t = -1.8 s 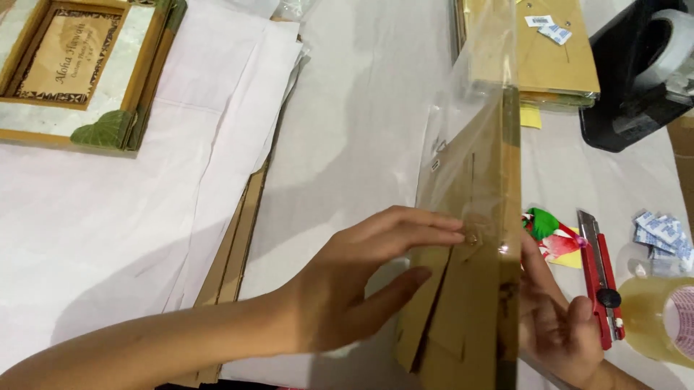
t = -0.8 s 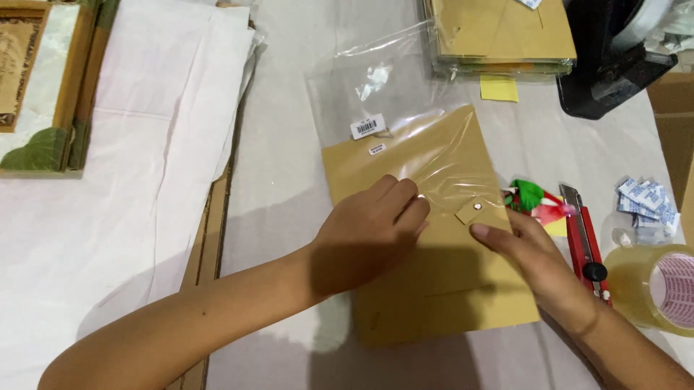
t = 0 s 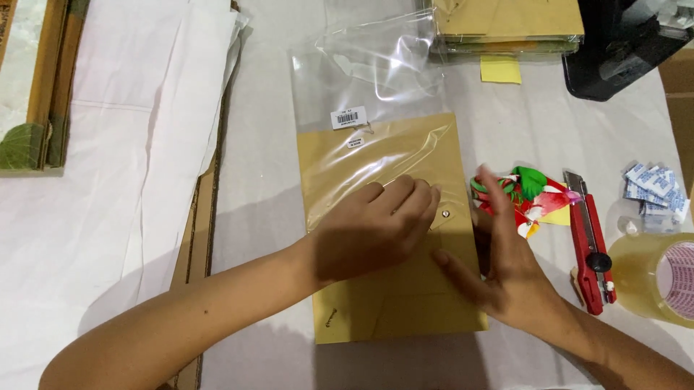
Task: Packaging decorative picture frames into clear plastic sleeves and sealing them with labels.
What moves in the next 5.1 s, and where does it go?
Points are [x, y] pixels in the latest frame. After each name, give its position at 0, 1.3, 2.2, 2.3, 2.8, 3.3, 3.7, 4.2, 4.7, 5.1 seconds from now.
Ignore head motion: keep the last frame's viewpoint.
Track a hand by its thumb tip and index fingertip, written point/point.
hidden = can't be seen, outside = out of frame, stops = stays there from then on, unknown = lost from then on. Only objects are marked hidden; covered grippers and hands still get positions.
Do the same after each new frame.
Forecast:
decorative picture frame with brown backing: [390, 230] [387, 231] [391, 229] [394, 232] [381, 215] [379, 202] [376, 199] [375, 196] [377, 232] [382, 249]
clear plastic sleeve with barcode label: [377, 128] [380, 131] [382, 133] [383, 133] [373, 131] [373, 135] [370, 132] [373, 135] [371, 162] [387, 184]
left hand: [432, 195]/[426, 194] [432, 201]/[416, 214] [355, 370]/[322, 208] [347, 376]/[326, 222] [337, 333]/[313, 217] [335, 323]/[298, 211] [335, 317]/[308, 218] [315, 303]/[282, 198] [300, 263]/[303, 216] [304, 256]/[310, 245]
right hand: [440, 259]/[483, 168] [444, 264]/[447, 223] [461, 370]/[447, 219] [455, 352]/[447, 219] [435, 324]/[449, 203] [434, 317]/[452, 202] [434, 308]/[452, 202] [453, 285]/[461, 199] [485, 237]/[470, 190] [457, 251]/[455, 236]

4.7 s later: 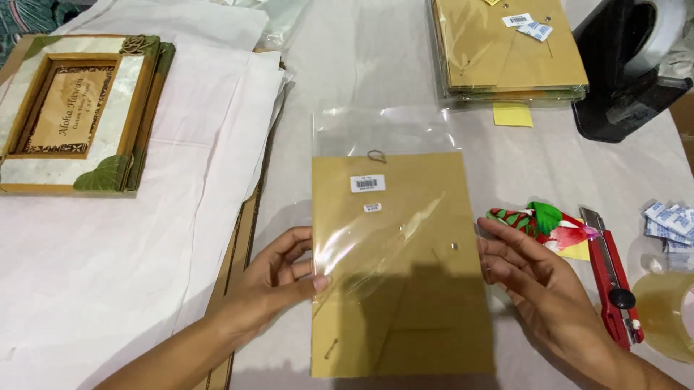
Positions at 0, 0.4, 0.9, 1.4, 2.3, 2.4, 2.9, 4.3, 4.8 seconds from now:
decorative picture frame with brown backing: [397, 258] [401, 274] [398, 276] [375, 253] [383, 235] [383, 230] [384, 223] [385, 206] [392, 203]
clear plastic sleeve with barcode label: [391, 195] [406, 215] [403, 217] [375, 197] [383, 182] [382, 182] [385, 189] [384, 185] [390, 187]
left hand: [328, 280]/[331, 240] [331, 275]/[336, 267] [325, 270]/[331, 265] [312, 252]/[310, 217] [341, 335]/[326, 232] [343, 330]/[327, 232] [344, 325]/[321, 235] [341, 300]/[319, 228] [346, 304]/[321, 243]
right hand: [497, 266]/[484, 223] [472, 279]/[470, 266] [472, 289]/[466, 264] [454, 317]/[459, 237] [445, 341]/[455, 242] [446, 335]/[458, 243] [448, 328]/[463, 249] [447, 303]/[476, 233] [469, 292]/[483, 258]

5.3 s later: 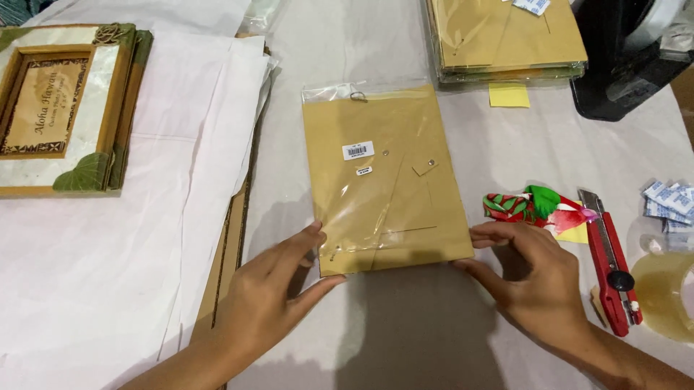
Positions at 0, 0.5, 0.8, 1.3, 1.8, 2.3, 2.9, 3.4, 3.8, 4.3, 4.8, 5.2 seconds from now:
decorative picture frame with brown backing: [383, 178] [382, 181] [383, 185] [419, 184] [463, 200] [459, 210] [364, 220] [355, 221] [351, 212] [344, 205] stops
clear plastic sleeve with barcode label: [381, 165] [380, 168] [381, 173] [407, 175] [450, 189] [453, 197] [360, 209] [351, 210] [347, 202] [341, 196] [337, 197] [338, 201]
left hand: [339, 281]/[319, 237] [345, 278]/[343, 232] [349, 285]/[345, 244] [379, 344]/[392, 300] [475, 349]/[447, 296] [502, 357]/[470, 338] [337, 341]/[327, 274] [340, 327]/[311, 277] [330, 331]/[319, 307] [318, 327]/[318, 304] [313, 330]/[317, 302] [330, 323]/[295, 297]
right hand: [459, 260]/[477, 230] [456, 270]/[464, 234] [468, 267]/[467, 248] [530, 268]/[567, 212] [525, 334]/[566, 267] [496, 347]/[527, 326] [438, 329]/[419, 293] [426, 320]/[407, 297] [346, 288]/[347, 282] [335, 275]/[333, 275] [327, 292]/[326, 282] [336, 320]/[316, 297]

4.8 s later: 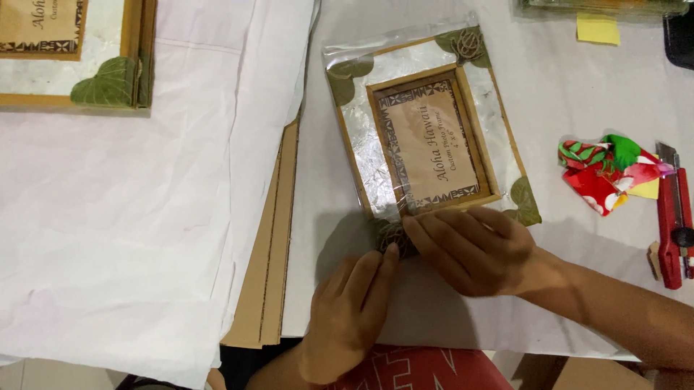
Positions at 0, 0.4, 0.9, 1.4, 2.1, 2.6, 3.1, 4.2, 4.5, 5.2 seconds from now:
decorative picture frame with brown backing: [428, 139] [433, 144] [437, 135] [438, 132] [442, 131] [430, 145] [432, 142] [480, 122] [518, 99] [484, 122]
clear plastic sleeve with barcode label: [425, 129] [429, 134] [434, 127] [435, 124] [438, 123] [427, 136] [432, 139] [479, 118] [518, 96] [487, 122]
left hand: [383, 272]/[391, 244] [403, 266]/[371, 238] [403, 259]/[380, 241] [394, 261]/[389, 245] [399, 259]/[394, 233] [395, 266]/[387, 230] [387, 257]/[387, 241] [594, 336]/[572, 272] [678, 299]/outside [358, 128]/[322, 73]
right hand: [415, 234]/[409, 223] [428, 262]/[402, 239] [434, 266]/[412, 247] [434, 268]/[407, 246] [432, 256]/[408, 237] [500, 246]/[534, 156] [505, 230]/[526, 183] [516, 232]/[526, 195] [533, 220]/[532, 193] [554, 199]/[518, 170]

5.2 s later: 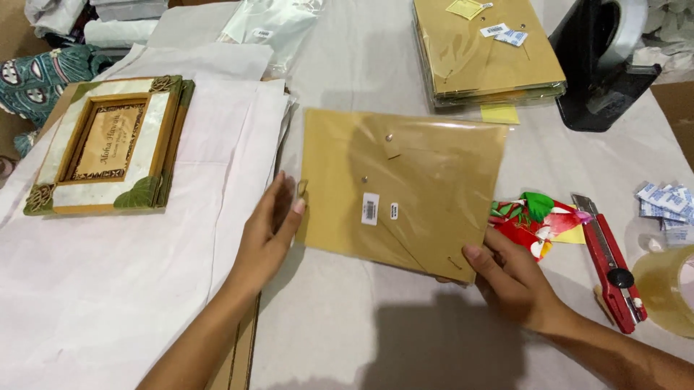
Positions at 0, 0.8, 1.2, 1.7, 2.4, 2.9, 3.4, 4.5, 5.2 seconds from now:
decorative picture frame with brown backing: [399, 193] [369, 207] [366, 207] [363, 218] [375, 227] [364, 212] [361, 212] [374, 189] [375, 187]
clear plastic sleeve with barcode label: [401, 193] [371, 208] [368, 208] [365, 219] [377, 227] [367, 212] [363, 212] [374, 189] [375, 187]
small blue-and-white silica gel packets: hidden hidden hidden hidden [497, 201] [473, 218] [464, 231] [451, 246] [416, 224]
left hand: [300, 206]/[281, 172] [304, 215]/[292, 176] [298, 215]/[289, 178] [296, 222]/[294, 192] [357, 256]/[369, 234] [449, 288]/[453, 255] [431, 288]/[443, 261] [416, 239]/[413, 230] [421, 244]/[419, 233]
right hand: [471, 248]/[447, 228] [512, 190]/[519, 209] [603, 204]/[613, 191] [619, 205]/[610, 195] [506, 207]/[486, 187] [486, 218]/[469, 198] [463, 236]/[463, 220] [459, 256]/[458, 238] [433, 253]/[418, 234]

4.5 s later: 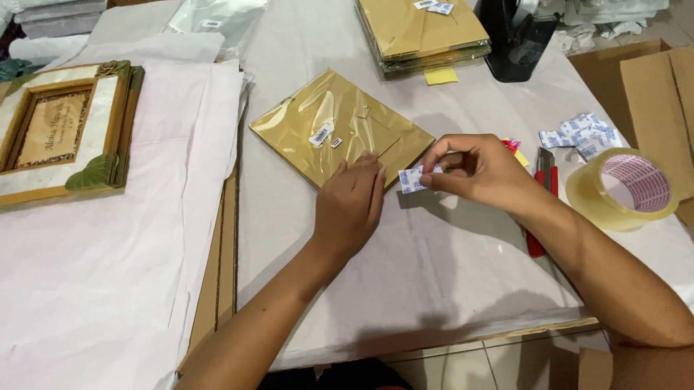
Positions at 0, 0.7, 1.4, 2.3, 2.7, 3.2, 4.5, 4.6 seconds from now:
decorative picture frame with brown backing: [340, 132] [343, 132] [348, 136] [352, 144] [355, 148] [356, 148] [344, 128] [337, 125]
clear plastic sleeve with barcode label: [340, 132] [343, 132] [348, 136] [352, 144] [355, 148] [356, 148] [344, 128] [337, 125]
small blue-and-white silica gel packets: [418, 179] [384, 165] [384, 153] [406, 143] [401, 142] [394, 149] hidden hidden
left hand: [385, 173]/[381, 168] [390, 179]/[387, 171] [394, 180]/[390, 170] [393, 190]/[393, 179] [397, 199]/[399, 187] [398, 199]/[400, 187] [312, 315]/[309, 292] [312, 315]/[310, 290]
right hand: [426, 185]/[423, 170] [403, 189]/[387, 175] [401, 195]/[388, 169] [405, 206]/[403, 156] [406, 211]/[397, 153] [408, 220]/[412, 164] [353, 108]/[376, 72] [356, 89]/[375, 82]

